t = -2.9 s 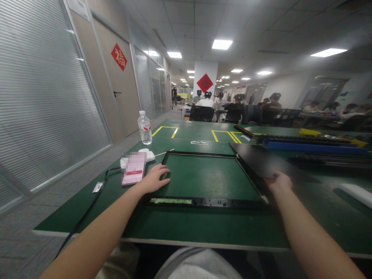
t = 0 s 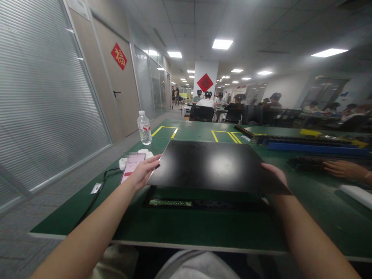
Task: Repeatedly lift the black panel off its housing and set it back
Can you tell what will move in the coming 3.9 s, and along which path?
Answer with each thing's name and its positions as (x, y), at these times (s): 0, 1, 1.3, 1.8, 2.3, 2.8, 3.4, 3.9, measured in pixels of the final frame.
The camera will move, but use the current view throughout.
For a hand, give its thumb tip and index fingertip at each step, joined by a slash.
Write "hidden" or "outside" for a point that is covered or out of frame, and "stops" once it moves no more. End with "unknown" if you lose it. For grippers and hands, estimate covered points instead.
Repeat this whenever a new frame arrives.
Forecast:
flat black panel: (214, 165) (193, 164) (195, 166) (198, 170) (201, 171) (202, 172) stops
left hand: (161, 162)/(164, 156) (152, 157)/(157, 146) (155, 159)/(159, 150) (162, 164)/(164, 155) (164, 165)/(167, 158) (167, 168)/(169, 161) (165, 168)/(165, 164) (168, 170)/(170, 164)
right hand: (261, 166)/(261, 164) (250, 170)/(246, 165) (252, 171)/(249, 168) (253, 172)/(252, 170) stops

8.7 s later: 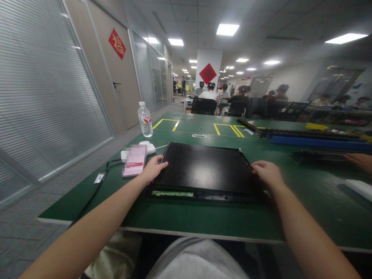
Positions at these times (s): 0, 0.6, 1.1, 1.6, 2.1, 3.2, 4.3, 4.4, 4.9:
left hand: (172, 163)/(169, 160) (169, 165)/(166, 162) (170, 167)/(166, 165) (170, 168)/(166, 165) (169, 168)/(166, 163) (165, 190)/(177, 169) (169, 171)/(171, 162) (166, 166)/(168, 161) (160, 166)/(167, 164)

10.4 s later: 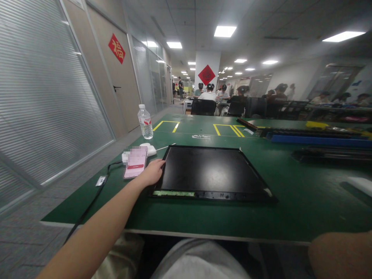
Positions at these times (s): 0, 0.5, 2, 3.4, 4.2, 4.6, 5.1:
flat black panel: (207, 169) (207, 169) (205, 165) (202, 162) (205, 152) (211, 153) (247, 143)
black rectangular housing frame: (207, 195) (207, 195) (206, 190) (206, 170) stops
left hand: (161, 169)/(169, 164) (161, 169)/(168, 163) (166, 161)/(164, 151) (168, 160)/(170, 149) (157, 150)/(162, 141) (158, 148)/(167, 146) (154, 147)/(167, 148)

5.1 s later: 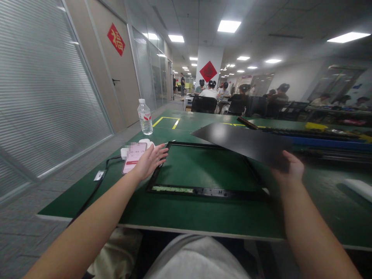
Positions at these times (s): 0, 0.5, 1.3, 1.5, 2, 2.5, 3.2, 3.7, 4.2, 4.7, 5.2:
flat black panel: (247, 143) (257, 147) (275, 154) (276, 155) (274, 155) (272, 155) (272, 155) (272, 155) (272, 155) (270, 152) (252, 141)
left hand: (154, 143)/(166, 145) (174, 169)/(175, 158) (172, 172)/(170, 160) (172, 172)/(171, 160) (171, 172)/(170, 161) (172, 172)/(170, 161) (162, 166)/(168, 158) (161, 167)/(170, 159) (161, 167)/(170, 160) (161, 167)/(170, 160) (166, 156)/(168, 152)

